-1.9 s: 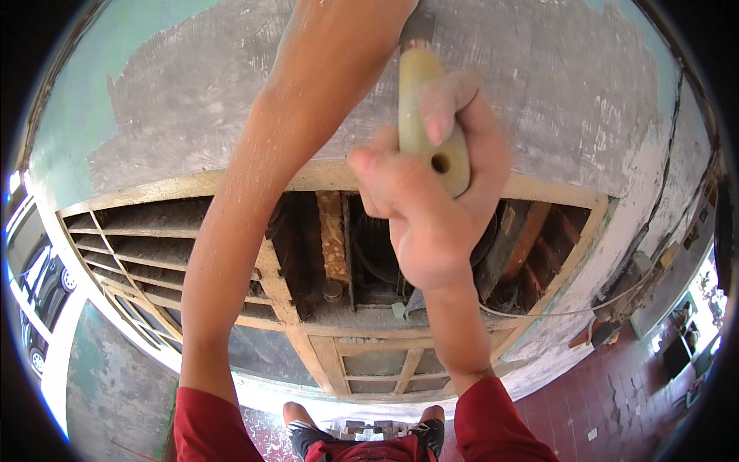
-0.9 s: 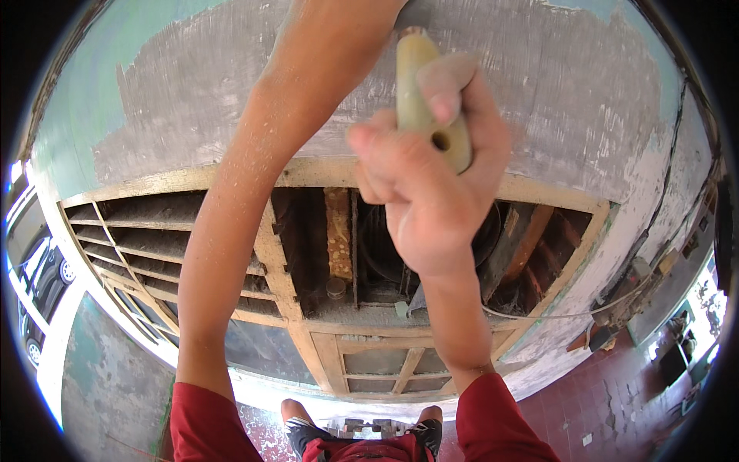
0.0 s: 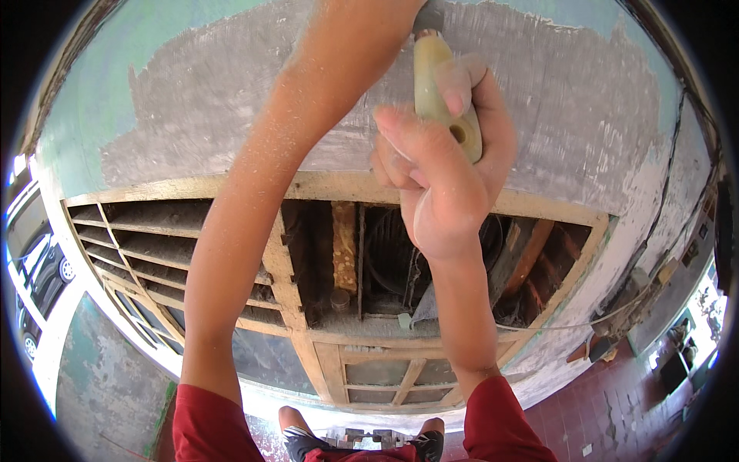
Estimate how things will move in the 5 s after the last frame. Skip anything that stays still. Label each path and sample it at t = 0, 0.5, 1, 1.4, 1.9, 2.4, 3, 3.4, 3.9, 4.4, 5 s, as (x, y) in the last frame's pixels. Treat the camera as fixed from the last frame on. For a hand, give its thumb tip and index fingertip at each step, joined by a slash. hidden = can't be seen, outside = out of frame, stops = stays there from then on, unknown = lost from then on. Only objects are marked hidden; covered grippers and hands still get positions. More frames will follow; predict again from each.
metal paint scraper with cream handle: (427, 37) (411, 47) (430, 49) (426, 53) (434, 42) (415, 54) (401, 48) (389, 55) (404, 144) (378, 392) (383, 392)
left hand: (414, 6)/(414, 5) (399, 2)/outside (411, 11)/(419, 3) (402, 14)/outside (399, 14)/(410, 0) (390, 14)/outside (382, 18)/outside (370, 16)/outside (386, 83)/(402, 60) (359, 379)/(376, 369) (372, 359)/(393, 350)
right hand: (384, 116)/(453, 109) (370, 132)/(433, 122) (381, 124)/(447, 116) (386, 130)/(443, 125) (412, 119)/(470, 106) (388, 139)/(443, 131) (364, 140)/(416, 134) (349, 139)/(403, 132) (364, 244)/(385, 198) (371, 420)/(375, 397) (374, 417)/(363, 394)

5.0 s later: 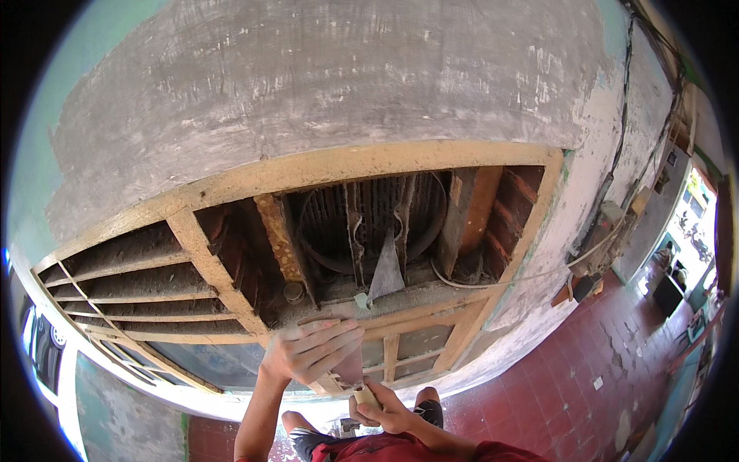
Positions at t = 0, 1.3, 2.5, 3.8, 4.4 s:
metal paint scraper with cream handle: (356, 380) (322, 106) (300, 79) (306, 73) (310, 67)
left hand: (335, 349)/(352, 336) (306, 43)/outside (296, 27)/outside (289, 17)/outside (293, 15)/outside
right hand: (356, 406)/(341, 385) (311, 203)/(349, 137) (271, 164)/(327, 104) (295, 158)/(338, 103) (301, 136)/(340, 99)

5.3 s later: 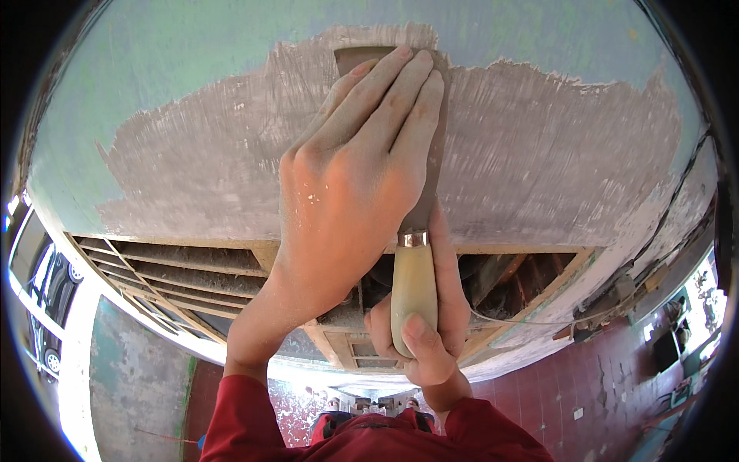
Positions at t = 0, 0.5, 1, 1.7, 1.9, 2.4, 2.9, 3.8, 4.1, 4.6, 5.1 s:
metal paint scraper with cream handle: (415, 219) (419, 244) (426, 226) (417, 216) (426, 205) (418, 228) (426, 218) (433, 221) (431, 225) (428, 196) (427, 208)
left hand: (402, 134)/(429, 78) (404, 157)/(431, 105) (402, 136)/(430, 75) (398, 131)/(425, 74) (400, 120)/(427, 62) (397, 146)/(427, 90) (399, 131)/(436, 75) (403, 143)/(426, 91) (402, 139)/(429, 93) (394, 113)/(423, 62) (395, 124)/(422, 68)
right hand: (402, 320)/(421, 211) (414, 331)/(433, 224) (424, 326)/(435, 210) (420, 302)/(439, 205) (431, 298)/(442, 197) (422, 309)/(437, 216) (425, 317)/(441, 210) (448, 309)/(448, 213) (448, 312)/(446, 213) (444, 299)/(443, 192) (445, 304)/(445, 200)

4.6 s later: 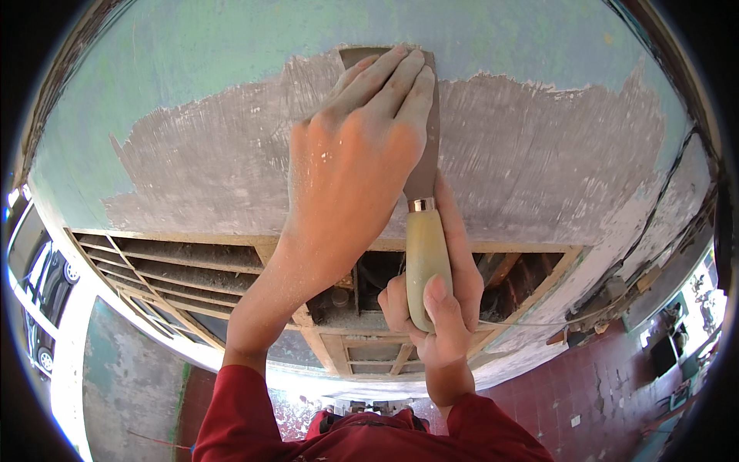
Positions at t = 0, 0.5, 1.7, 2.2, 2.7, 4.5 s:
metal paint scraper with cream handle: (420, 187) (419, 197) (404, 227) (355, 348) (513, 326) (409, 213)
left hand: (392, 117)/(417, 73) (393, 126)/(416, 78) (397, 152)/(416, 111) (336, 330)/(346, 325) (292, 365)/(291, 359) (442, 296)/(428, 225)
right hand: (435, 273)/(434, 187) (436, 279)/(436, 194) (408, 306)/(412, 223) (361, 380)/(356, 357) (508, 346)/(490, 334) (409, 264)/(395, 211)

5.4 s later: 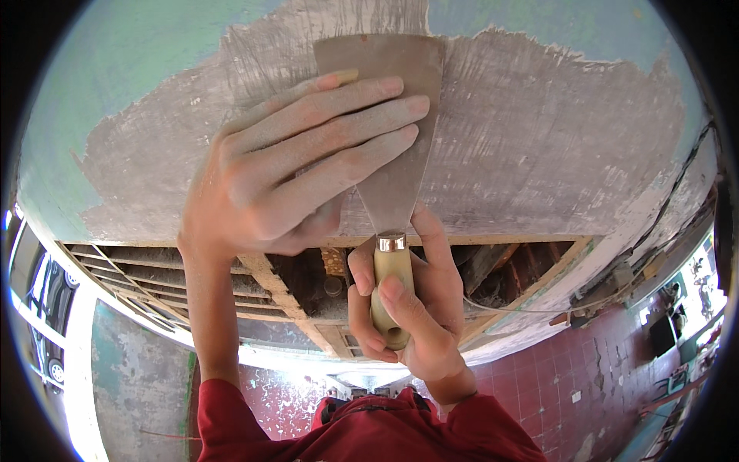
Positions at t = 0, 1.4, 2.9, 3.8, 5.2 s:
metal paint scraper with cream handle: (389, 210) (389, 200) (401, 242) (410, 243) (405, 223)
left hand: (360, 195)/(388, 128) (407, 101)/(438, 53) (395, 127)/(430, 82) (401, 127)/(429, 72) (400, 122)/(427, 64)
right hand: (384, 276)/(390, 183) (387, 271)/(407, 165) (388, 372)/(367, 381) (400, 370)/(375, 382) (422, 383)/(390, 371)

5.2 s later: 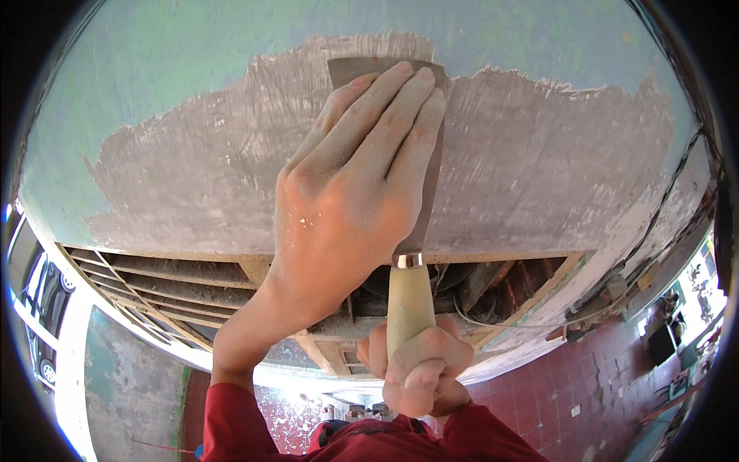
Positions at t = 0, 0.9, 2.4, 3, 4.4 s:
metal paint scraper with cream handle: (410, 243) (414, 240) (423, 230) (424, 233) (435, 259)
left hand: (406, 153)/(431, 103) (397, 147)/(426, 91) (402, 136)/(437, 82) (398, 138)/(431, 81) (419, 158)/(445, 110)
right hand: (426, 382)/(394, 376) (440, 375)/(405, 365) (454, 373)/(414, 370) (458, 374)/(420, 366) (449, 395)/(415, 383)

